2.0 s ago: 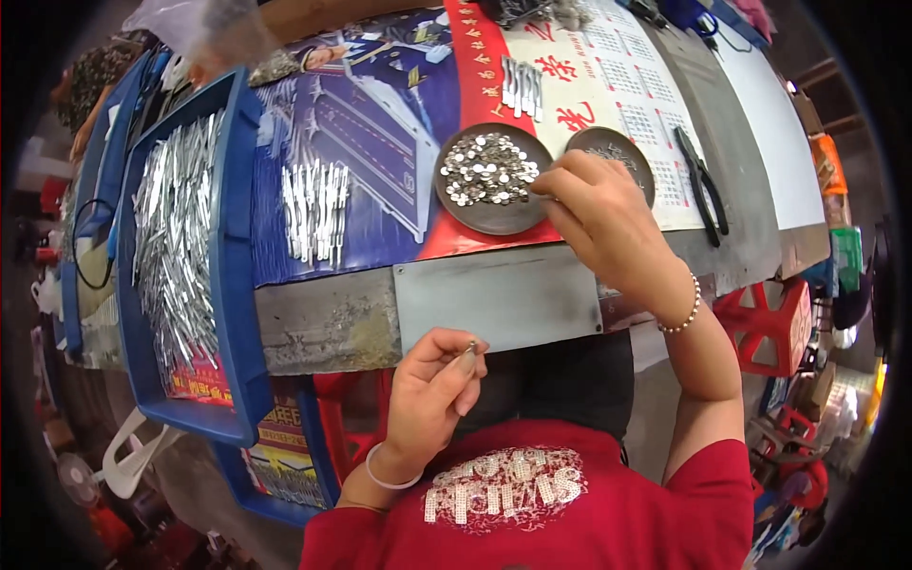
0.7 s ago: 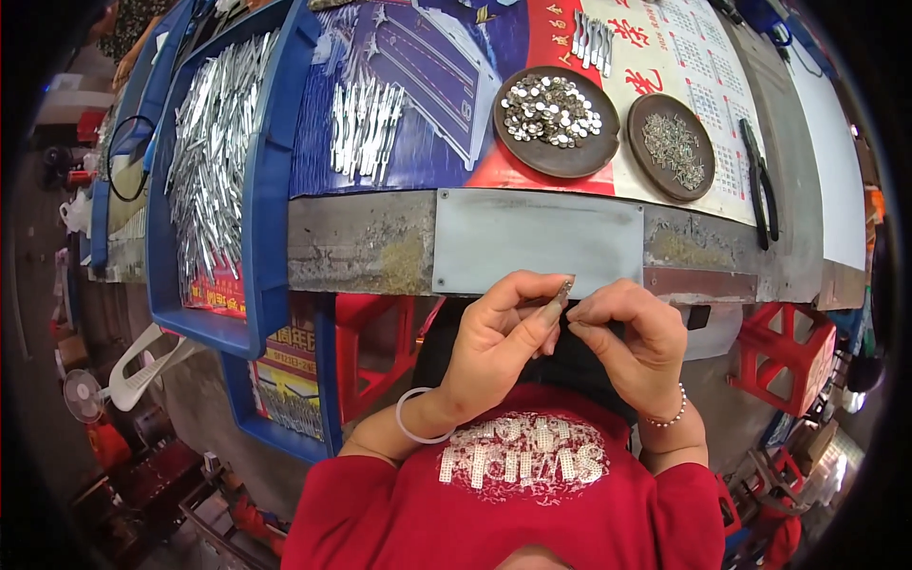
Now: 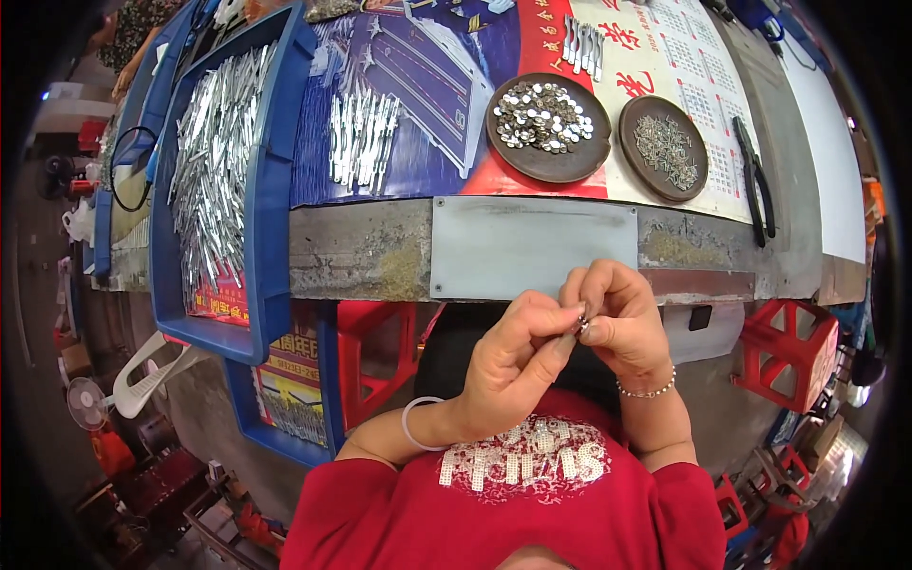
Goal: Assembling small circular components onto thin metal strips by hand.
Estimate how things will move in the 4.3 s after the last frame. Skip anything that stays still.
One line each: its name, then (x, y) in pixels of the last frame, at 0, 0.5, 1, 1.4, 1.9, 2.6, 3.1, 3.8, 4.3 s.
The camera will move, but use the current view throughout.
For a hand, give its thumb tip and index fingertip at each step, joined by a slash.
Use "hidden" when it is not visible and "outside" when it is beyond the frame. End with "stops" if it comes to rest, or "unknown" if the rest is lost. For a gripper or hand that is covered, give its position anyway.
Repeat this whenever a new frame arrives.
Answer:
thin silver metal strip: (580, 321) (558, 318) (581, 344) (555, 329) (545, 334) (599, 306) (550, 30) hidden hidden
small round silver component: (586, 328) (563, 322) (585, 346) (560, 331) (551, 337) hidden hidden hidden hidden
left hand: (565, 345)/(580, 313) (553, 342)/(555, 317) (564, 354)/(574, 330) (546, 351)/(544, 327) (536, 352)/(537, 339) (586, 318)/(604, 316) (548, 40)/(538, 35) unknown
right hand: (577, 327)/(591, 311) (551, 325)/(570, 312) (645, 264)/(666, 252) (570, 305)/(645, 251) (533, 337)/(563, 331) (617, 298)/(617, 297) (639, 284)/(627, 282) (703, 189)/(708, 173) (675, 140)/(682, 138)

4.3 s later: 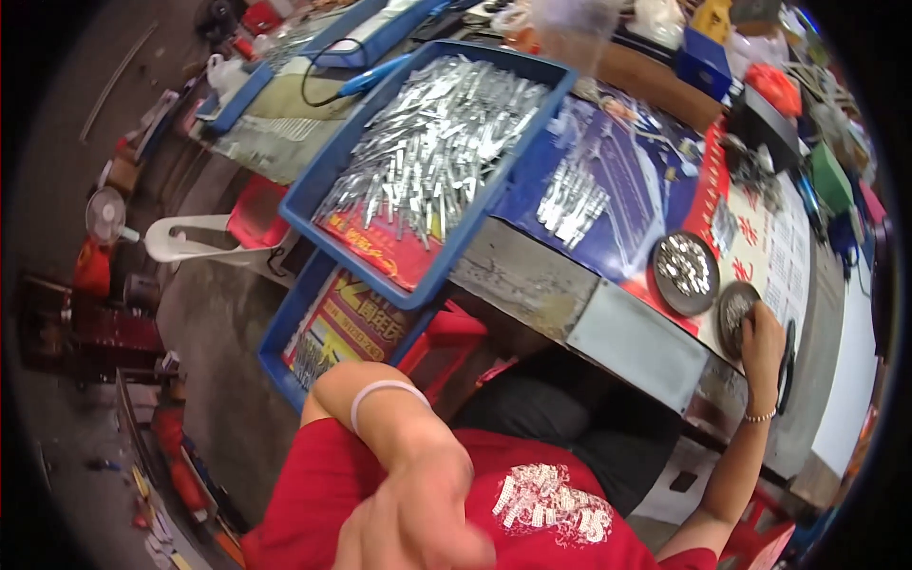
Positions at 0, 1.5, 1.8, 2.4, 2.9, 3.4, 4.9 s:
thin silver metal strip: hidden hidden (659, 383) (649, 365) (638, 394) (637, 393) (654, 403)
left hand: outside (558, 347)/(559, 333) (641, 389)/(650, 379) (651, 348)/(661, 347) (648, 359)/(648, 384) (647, 359)/(646, 385) (645, 411)/(642, 403)
right hand: (753, 321)/(757, 322) (712, 380)/(715, 383) (686, 369)/(690, 368) (676, 383)/(684, 384) (674, 375)/(672, 379) (666, 371)/(663, 380) (654, 402)/(660, 401)

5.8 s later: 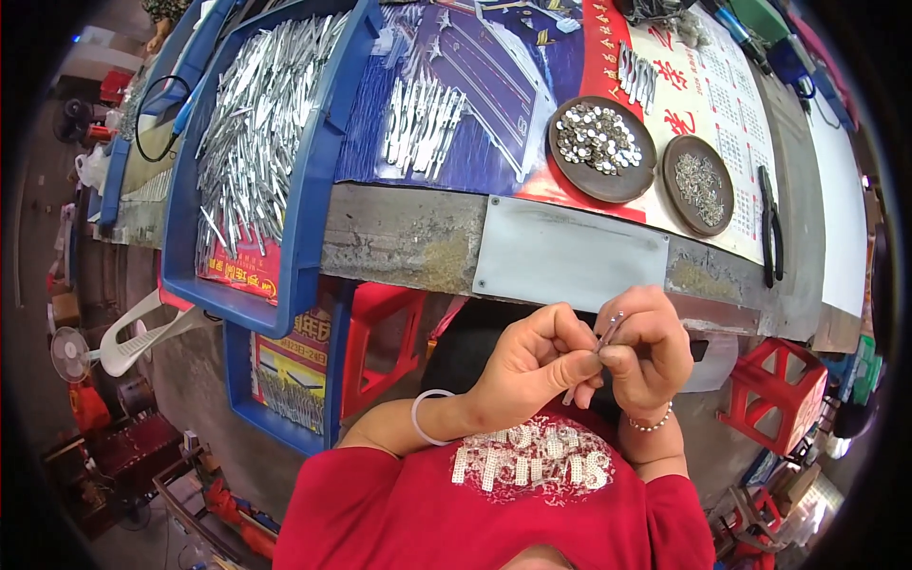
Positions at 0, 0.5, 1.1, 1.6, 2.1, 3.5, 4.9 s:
thin silver metal strip: (598, 346) (605, 355) (610, 360) (617, 371) (599, 344) (584, 297) (606, 314)
left hand: (590, 357)/(584, 354) (590, 369)/(581, 364) (596, 377)/(592, 372) (598, 379)/(592, 378) (578, 350)/(596, 341) (571, 318)/(581, 298) (587, 344)/(601, 317)
right hand: (590, 347)/(615, 336) (599, 370)/(609, 338) (605, 367)/(615, 355) (604, 386)/(616, 356) (597, 364)/(599, 324) (598, 336)/(604, 327) (596, 329)/(608, 317)

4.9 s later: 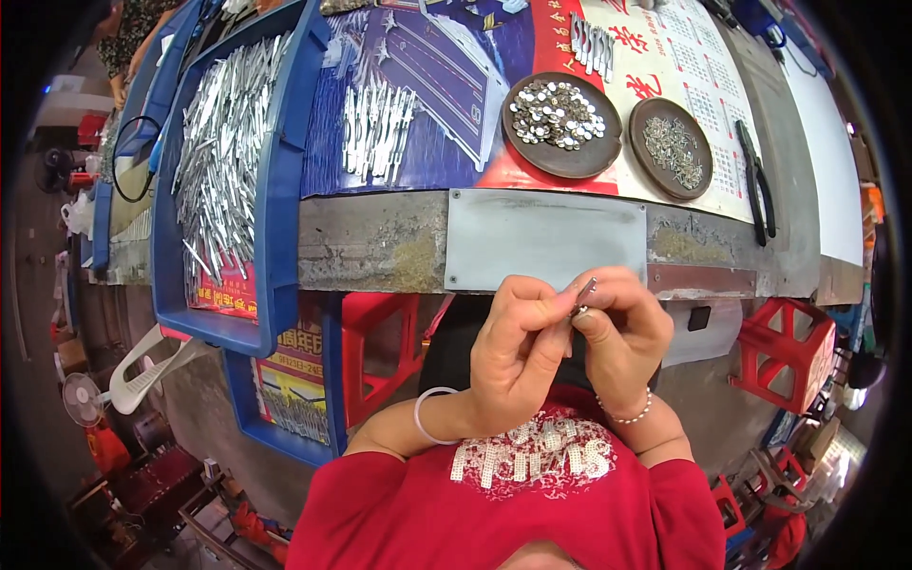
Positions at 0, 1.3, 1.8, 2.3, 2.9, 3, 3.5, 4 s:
thin silver metal strip: (580, 296) (592, 310) (600, 322) (597, 325) (586, 324) (575, 307) (572, 314) (578, 327)
small round silver component: (581, 309) (591, 322) (592, 329) (593, 337) (577, 325) (574, 323) (568, 328) (571, 338)
left hand: (564, 330)/(573, 301) (573, 339)/(581, 316) (578, 350)/(587, 329) (575, 351)/(586, 326) (564, 344)/(566, 330) (560, 338)/(556, 327) (550, 341)/(554, 325) (555, 347)/(553, 336)
right hand: (572, 313)/(583, 299) (575, 321)/(582, 304) (572, 329)/(591, 328) (562, 345)/(585, 334) (583, 306)/(657, 235) (581, 310)/(655, 227) (570, 317)/(572, 330) (568, 295)/(656, 202)

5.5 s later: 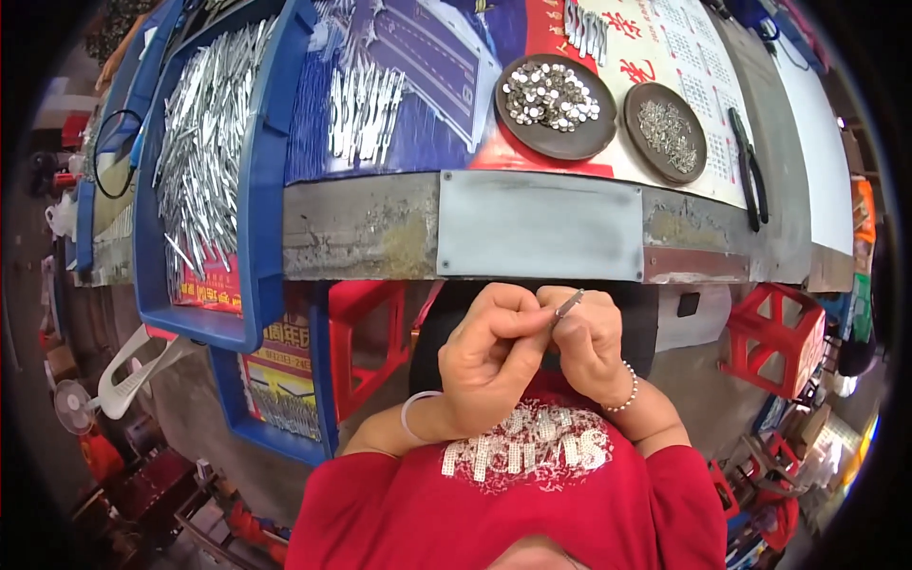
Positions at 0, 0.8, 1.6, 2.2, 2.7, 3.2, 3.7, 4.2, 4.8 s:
thin silver metal strip: (564, 306) (567, 303) (570, 329) (571, 339) (517, 230) hidden hidden hidden hidden
thin silver metal strip: hidden hidden hidden hidden hidden hidden hidden (190, 275) (546, 251)
left hand: (540, 336)/(543, 323) (544, 336)/(544, 317) (545, 344)/(546, 332) (551, 351)/(566, 346) (499, 231)/(506, 226) (347, 142)/(332, 120) (191, 244)/(171, 239) (189, 266)/(169, 229) (537, 250)/(561, 245)
right hand: (549, 330)/(555, 337) (547, 313)/(627, 234) (556, 322)/(564, 325) (583, 318)/(589, 320) (627, 271)/(591, 267) (615, 257)/(592, 257) (601, 249)/(593, 262) (677, 147)/(682, 127) (696, 125)/(696, 129)

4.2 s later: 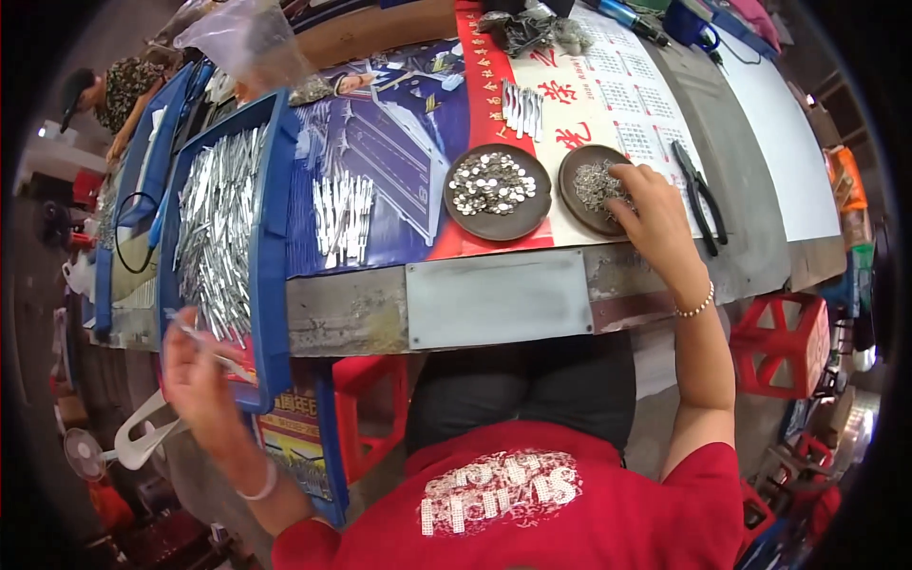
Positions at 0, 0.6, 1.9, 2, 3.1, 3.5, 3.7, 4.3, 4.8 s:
thin silver metal strip: (214, 349) (489, 320) (519, 351) (520, 351) (543, 378) (506, 357) (491, 348) (492, 337) (506, 337)
left hand: (213, 342)/(195, 312) (480, 320)/(503, 313) (509, 332)/(517, 353) (510, 334)/(516, 355) (529, 386)/(529, 395) (494, 368)/(512, 353) (487, 365)/(498, 351) (484, 353)/(495, 341) (497, 352)/(508, 340)
right hand: (615, 198)/(617, 178) (626, 174)/(629, 176) (533, 334)/(539, 326) (531, 336)/(536, 328) (539, 383)/(537, 366) (537, 269)/(536, 251) (531, 234)/(527, 215) (533, 238)/(522, 206) (525, 239)/(512, 217)

